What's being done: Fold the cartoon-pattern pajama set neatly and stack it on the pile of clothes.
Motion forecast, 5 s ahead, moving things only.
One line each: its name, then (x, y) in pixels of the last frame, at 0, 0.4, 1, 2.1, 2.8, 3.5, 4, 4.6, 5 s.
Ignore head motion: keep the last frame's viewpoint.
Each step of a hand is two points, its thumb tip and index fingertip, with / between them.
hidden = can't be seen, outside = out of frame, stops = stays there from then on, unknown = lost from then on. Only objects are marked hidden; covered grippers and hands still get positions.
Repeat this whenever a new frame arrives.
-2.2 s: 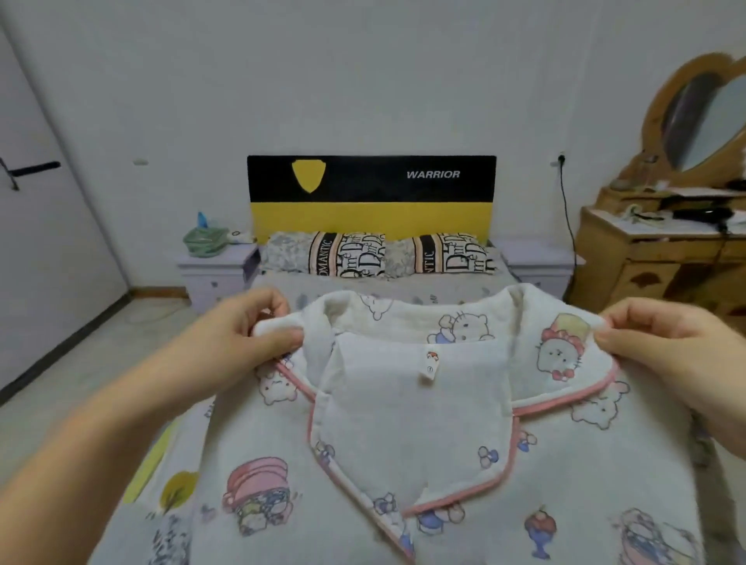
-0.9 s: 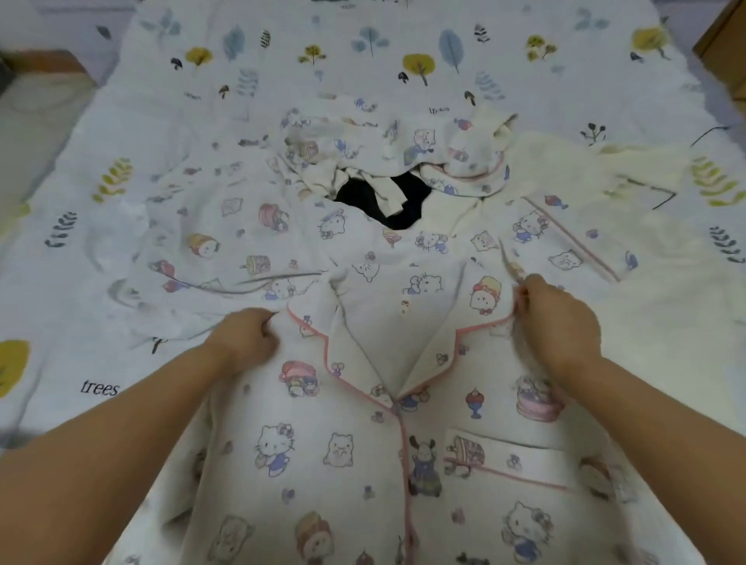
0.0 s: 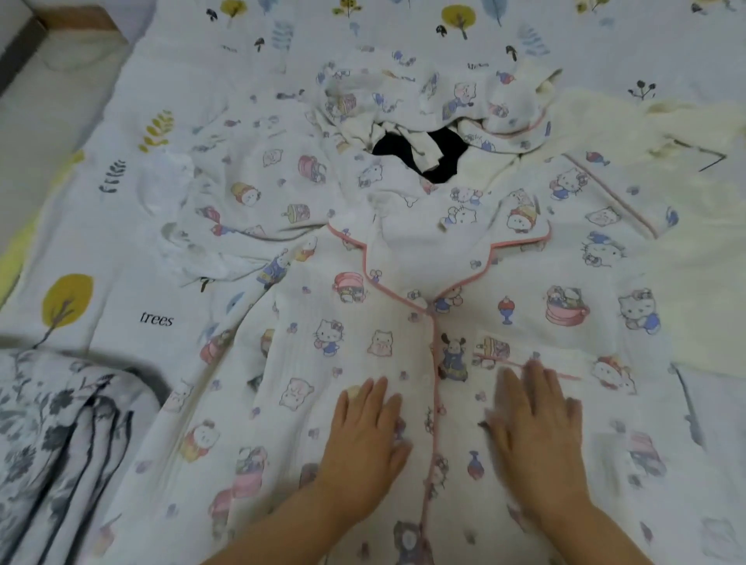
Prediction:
cartoon-pattern pajama shirt: (431, 408) (428, 451) (443, 475) (440, 496) (435, 490) (452, 506) (474, 449) (428, 448) (424, 439)
left hand: (409, 437)/(396, 389) outside outside/(288, 563) outside (193, 425)/(198, 391) (393, 389)/(414, 381) (334, 399)/(335, 370) (277, 310)/(290, 282) (300, 273)/(303, 258)
right hand: (498, 414)/(510, 380) outside/(462, 543) outside outside (416, 562)/(398, 519) (460, 464)/(436, 467) (389, 464)/(412, 413) (512, 503)/(502, 453) (533, 489)/(531, 441)

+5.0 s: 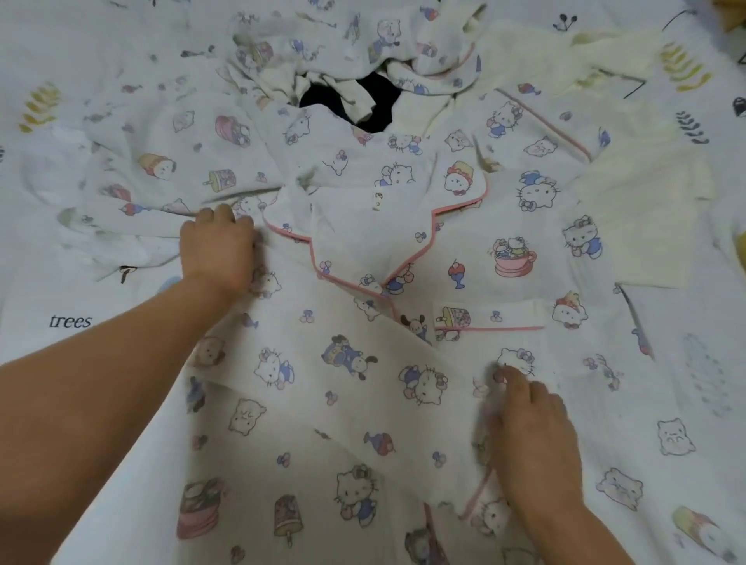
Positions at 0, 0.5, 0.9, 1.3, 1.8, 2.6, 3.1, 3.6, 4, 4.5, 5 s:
cartoon-pattern pajama shirt: (390, 396) (401, 401) (396, 406) (401, 409) (495, 452) (400, 428) (404, 427) (411, 416) (401, 399) (399, 407) (410, 435)
left hand: (233, 244)/(235, 229) (355, 366)/(328, 316) (477, 420)/(469, 365) (494, 434)/(484, 381) (684, 316)/(715, 364) (376, 490)/(377, 480) (289, 495)/(266, 497) (320, 470)/(297, 437) (259, 428)/(255, 387) (344, 448)/(321, 403) (305, 540)/(311, 510)
right hand: (503, 423)/(497, 379) (447, 418)/(463, 369) (617, 381)/(662, 348) (692, 395)/(689, 397) outside (566, 374)/(564, 375) (526, 365)/(547, 365) (549, 295)/(581, 272) (543, 271)/(570, 259) (443, 376)/(458, 323) (533, 486)/(510, 443)

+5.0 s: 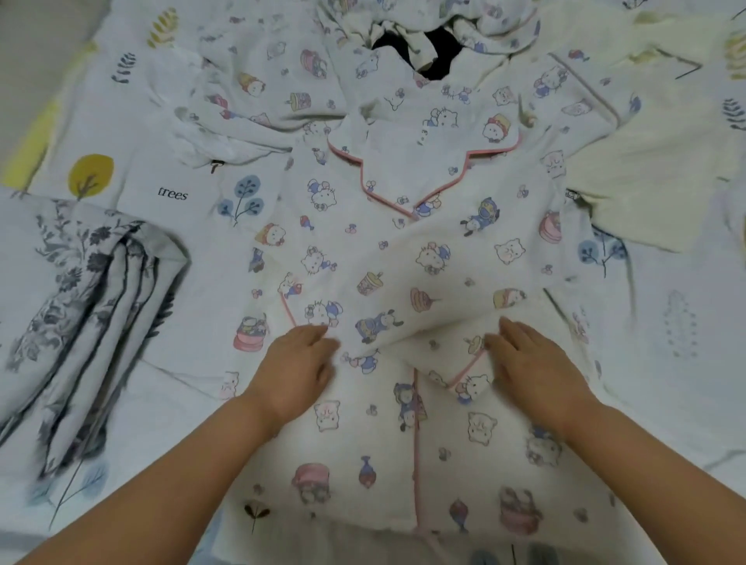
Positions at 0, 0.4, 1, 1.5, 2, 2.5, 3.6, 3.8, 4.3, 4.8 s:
cartoon-pattern pajama shirt: (414, 315) (413, 330) (410, 339) (425, 288) (434, 210) (437, 196) (430, 209) (427, 227) (400, 319) (401, 316)
left hand: (323, 363)/(329, 352) (256, 434)/(300, 391) (239, 489)/(258, 477) (241, 277)/(270, 279) (287, 113)/(273, 106) (286, 132)/(275, 141) (343, 265)/(375, 226) (300, 304)/(351, 259) (342, 294)/(341, 289) (348, 248)/(348, 205)
right hand: (503, 371)/(493, 342) (571, 481)/(555, 422) (595, 534)/(579, 511) (626, 339)/(612, 340) (611, 132)/(615, 140) (613, 126)/(620, 130) (453, 303)/(454, 262) (448, 295)/(451, 270) (455, 330)/(450, 321) (492, 237)/(506, 218)

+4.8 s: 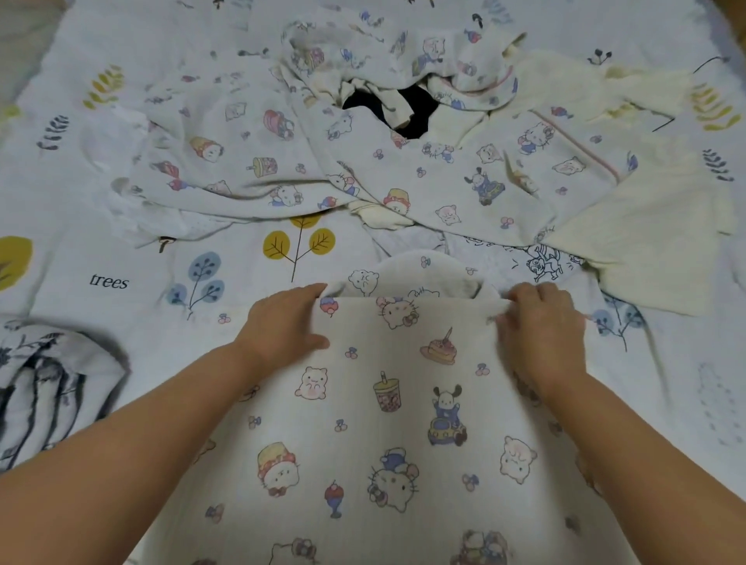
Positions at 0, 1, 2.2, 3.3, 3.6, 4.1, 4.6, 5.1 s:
cartoon-pattern pajama shirt: (402, 419) (400, 420) (395, 429) (312, 438) (297, 437) (276, 441) (265, 434) (284, 435)
left hand: (331, 338)/(328, 283) (373, 350)/(368, 302) (433, 493)/(430, 431) (313, 380)/(294, 388) (293, 374)/(289, 339) (251, 372)/(211, 335) (200, 373)/(190, 350) (272, 414)/(262, 360)
right hand: (499, 315)/(511, 291) (431, 362)/(445, 311) (601, 526)/(616, 523) outside/(333, 514) (283, 536)/(271, 490) (313, 432)/(354, 367) (298, 419)/(345, 359) (297, 453)/(335, 409)

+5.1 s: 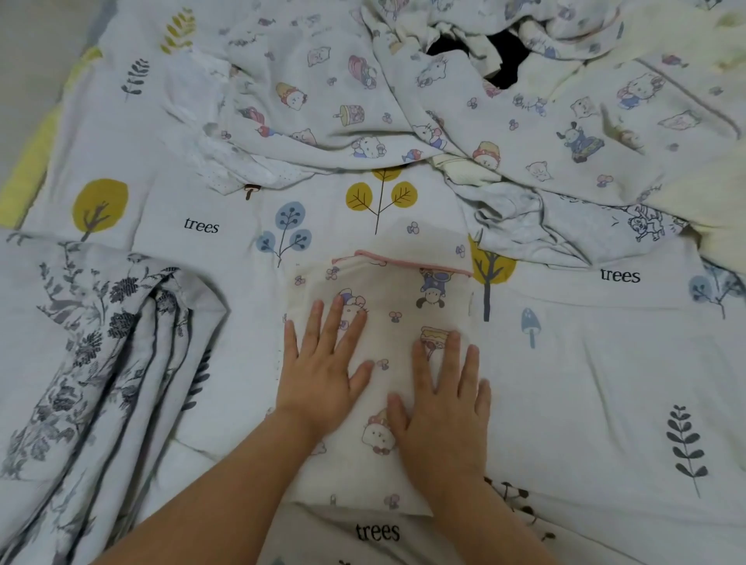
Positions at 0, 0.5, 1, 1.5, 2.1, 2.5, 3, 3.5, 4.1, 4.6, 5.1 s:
cartoon-pattern pajama shirt: (379, 379) (375, 372) (375, 372) (372, 379) (266, 376) (97, 386) (134, 370) (136, 371) (123, 371) (59, 327) (59, 327)
left hand: (369, 357)/(357, 307) (347, 419)/(312, 373) (352, 392)/(318, 359) (341, 426)/(304, 347) unknown
right hand: (393, 395)/(421, 359) (393, 462)/(414, 406) (417, 385)/(458, 340) (451, 413)/(479, 341) outside/(90, 363) outside outside/(16, 369) outside outside outside/(22, 444) outside/(676, 230)

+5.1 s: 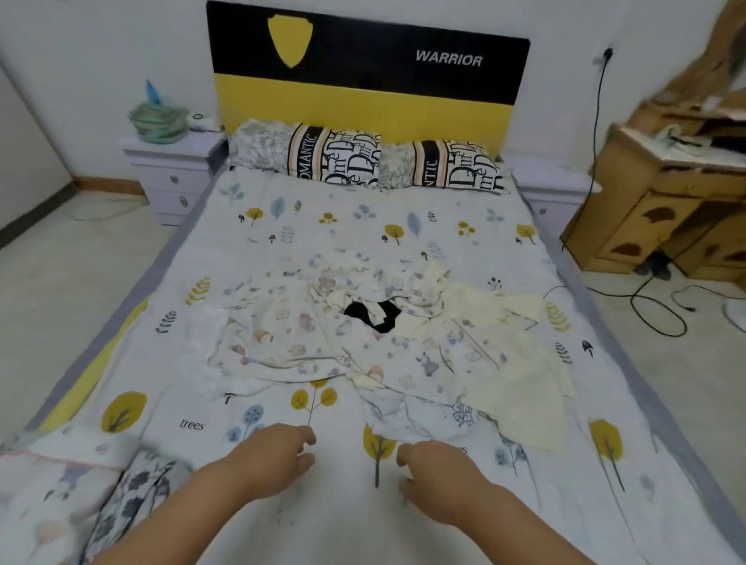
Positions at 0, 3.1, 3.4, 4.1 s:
cartoon-pattern pajama pants: (344, 332) hidden (359, 321) (416, 355)
right hand: (402, 466)/(397, 445) (528, 262)/(514, 244) (529, 162)/(533, 92) unknown

